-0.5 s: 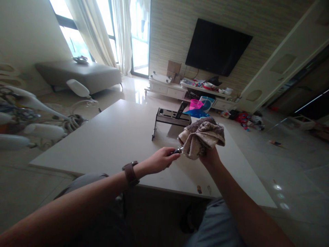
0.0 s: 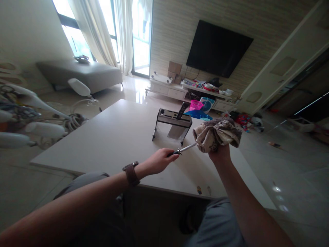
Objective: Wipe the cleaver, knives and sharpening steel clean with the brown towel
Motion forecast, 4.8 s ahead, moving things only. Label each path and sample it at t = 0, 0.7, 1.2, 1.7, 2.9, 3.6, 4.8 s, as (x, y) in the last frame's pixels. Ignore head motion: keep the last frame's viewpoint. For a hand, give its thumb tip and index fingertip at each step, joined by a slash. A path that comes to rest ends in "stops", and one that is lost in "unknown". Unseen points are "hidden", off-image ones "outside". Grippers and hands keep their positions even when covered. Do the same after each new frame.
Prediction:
brown patterned towel: (210, 136) (220, 133) (199, 138) hidden (203, 138) (196, 141) (188, 145)
sharpening steel with black handle: (186, 148) (187, 143) (182, 134) (185, 145) (183, 149) (183, 149) (186, 147)
left hand: (180, 155)/(174, 162) (179, 150)/(172, 161) (174, 142)/(172, 156) (179, 150)/(172, 163) (181, 154)/(176, 162) (180, 157)/(174, 163) (183, 156)/(176, 163)

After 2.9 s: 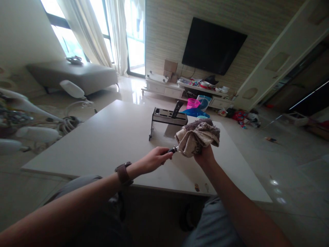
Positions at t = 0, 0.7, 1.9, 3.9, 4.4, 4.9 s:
brown patterned towel: (197, 136) (191, 139) (183, 144) (186, 141) (194, 138) (203, 134)
sharpening steel with black handle: (178, 148) (177, 148) (181, 146) (185, 142) (185, 147) (182, 147)
right hand: (198, 133)/(196, 131) (192, 136)/(191, 134) (186, 138)/(184, 136) (192, 134)/(187, 132) unknown

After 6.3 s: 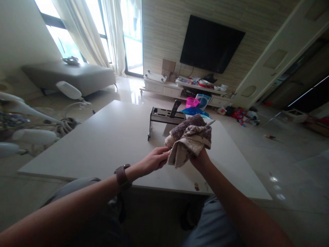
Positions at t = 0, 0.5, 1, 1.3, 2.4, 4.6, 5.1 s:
brown patterned towel: (189, 139) (207, 132) (192, 138) (185, 142) (189, 138) (180, 145) (180, 146)
left hand: (175, 152)/(172, 158) (173, 154)/(171, 161) (173, 154)/(171, 161) (173, 155)/(170, 160) (173, 155)/(168, 162) (171, 160)/(169, 164) (171, 161)/(170, 164)
right hand: (192, 136)/(190, 132) (209, 127)/(207, 125) (194, 136)/(192, 135) (188, 139)/(186, 138) (191, 135)/(189, 132) (185, 136)/(180, 133) (183, 140)/(180, 135)

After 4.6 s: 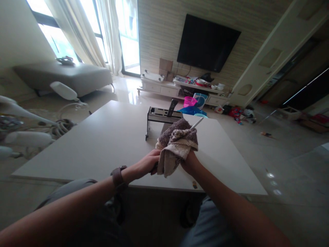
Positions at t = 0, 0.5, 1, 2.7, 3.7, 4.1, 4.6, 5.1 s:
brown patterned towel: (177, 144) (177, 145) hidden (175, 146) (174, 147) (174, 147) (185, 138) (182, 141)

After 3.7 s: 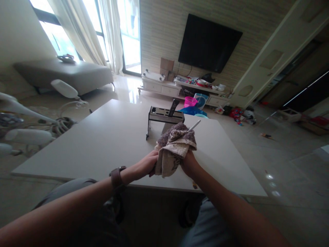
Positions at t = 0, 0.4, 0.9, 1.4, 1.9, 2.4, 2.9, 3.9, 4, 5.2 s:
brown patterned towel: (176, 147) (176, 147) (187, 138) (184, 141) (181, 143) (178, 146) stops
sharpening steel with black handle: (174, 145) (173, 146) (176, 148) (180, 149) (176, 147) stops
left hand: (168, 157)/(168, 163) (168, 157)/(168, 163) (172, 154)/(168, 162) (175, 157)/(169, 166) (172, 160)/(168, 166) stops
right hand: (176, 143)/(175, 139) (175, 143)/(175, 138) (191, 134)/(188, 133) unknown

